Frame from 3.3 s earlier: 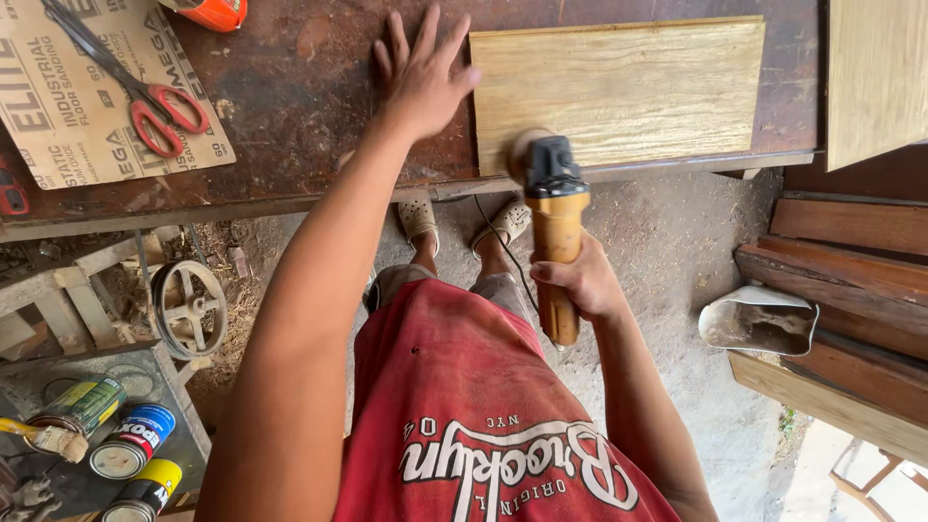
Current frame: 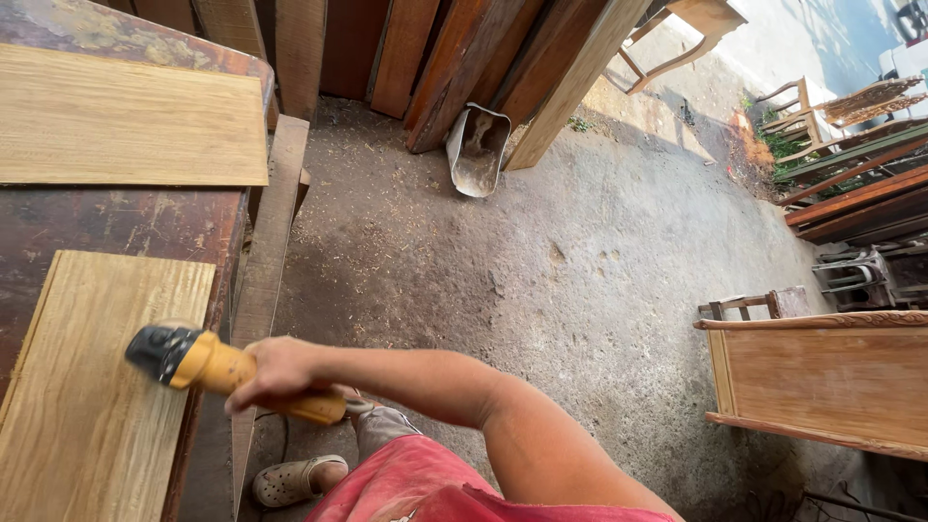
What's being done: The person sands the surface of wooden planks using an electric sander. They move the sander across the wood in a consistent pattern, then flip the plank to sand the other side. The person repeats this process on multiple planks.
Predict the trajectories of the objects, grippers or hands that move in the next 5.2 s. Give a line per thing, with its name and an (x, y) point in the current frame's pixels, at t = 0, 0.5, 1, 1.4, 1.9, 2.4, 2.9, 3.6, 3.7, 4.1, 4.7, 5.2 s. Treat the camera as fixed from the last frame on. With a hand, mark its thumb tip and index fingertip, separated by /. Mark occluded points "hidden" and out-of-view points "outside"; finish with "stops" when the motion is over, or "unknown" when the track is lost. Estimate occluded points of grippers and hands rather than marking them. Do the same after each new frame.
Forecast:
yellow and black electric sander: (220, 368) (206, 444) (187, 398) (198, 407) (224, 369) (234, 332) (199, 341) outside outside (172, 390) (187, 338) (199, 344)
right hand: (231, 415)/(248, 391) (225, 486)/(235, 449) (193, 453)/(213, 417) (204, 447)/(210, 412) (222, 407)/(228, 379) (229, 371)/(236, 347) (194, 378)/(206, 358) outside outside (167, 420)/(183, 398) (179, 367)/(195, 349) (185, 367)/(201, 351)

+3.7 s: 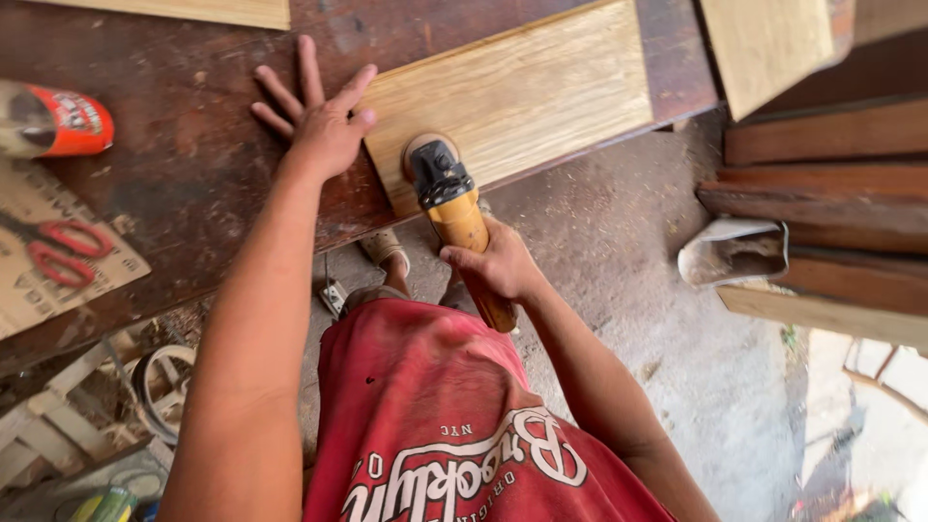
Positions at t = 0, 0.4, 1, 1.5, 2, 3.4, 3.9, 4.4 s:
yellow and black electric sander: (460, 226) (573, 168) (621, 155) (624, 167) (611, 176) (632, 174) (590, 183) (474, 198)
left hand: (371, 119)/(371, 75) (370, 117)/(369, 74) (367, 119)/(364, 76) (392, 131)/(354, 64) (392, 126)/(354, 60) unknown
right hand: (448, 252)/(457, 231) (553, 180)/(560, 178) (602, 164)/(604, 164) (609, 170)/(609, 170) (601, 175)/(599, 176) (619, 188)/(607, 188) (578, 205)/(564, 207) (469, 234)/(465, 217)

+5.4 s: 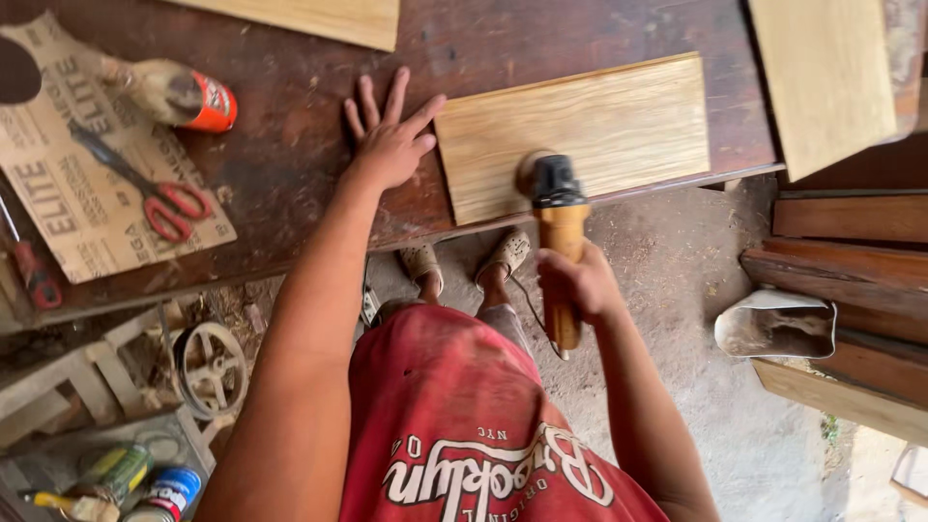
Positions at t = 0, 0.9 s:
yellow and black electric sander: (560, 239) (458, 249)
left hand: (428, 137)/(440, 99) (408, 140)/(427, 100)
right hand: (541, 253)/(546, 247) (452, 270)/(456, 242)

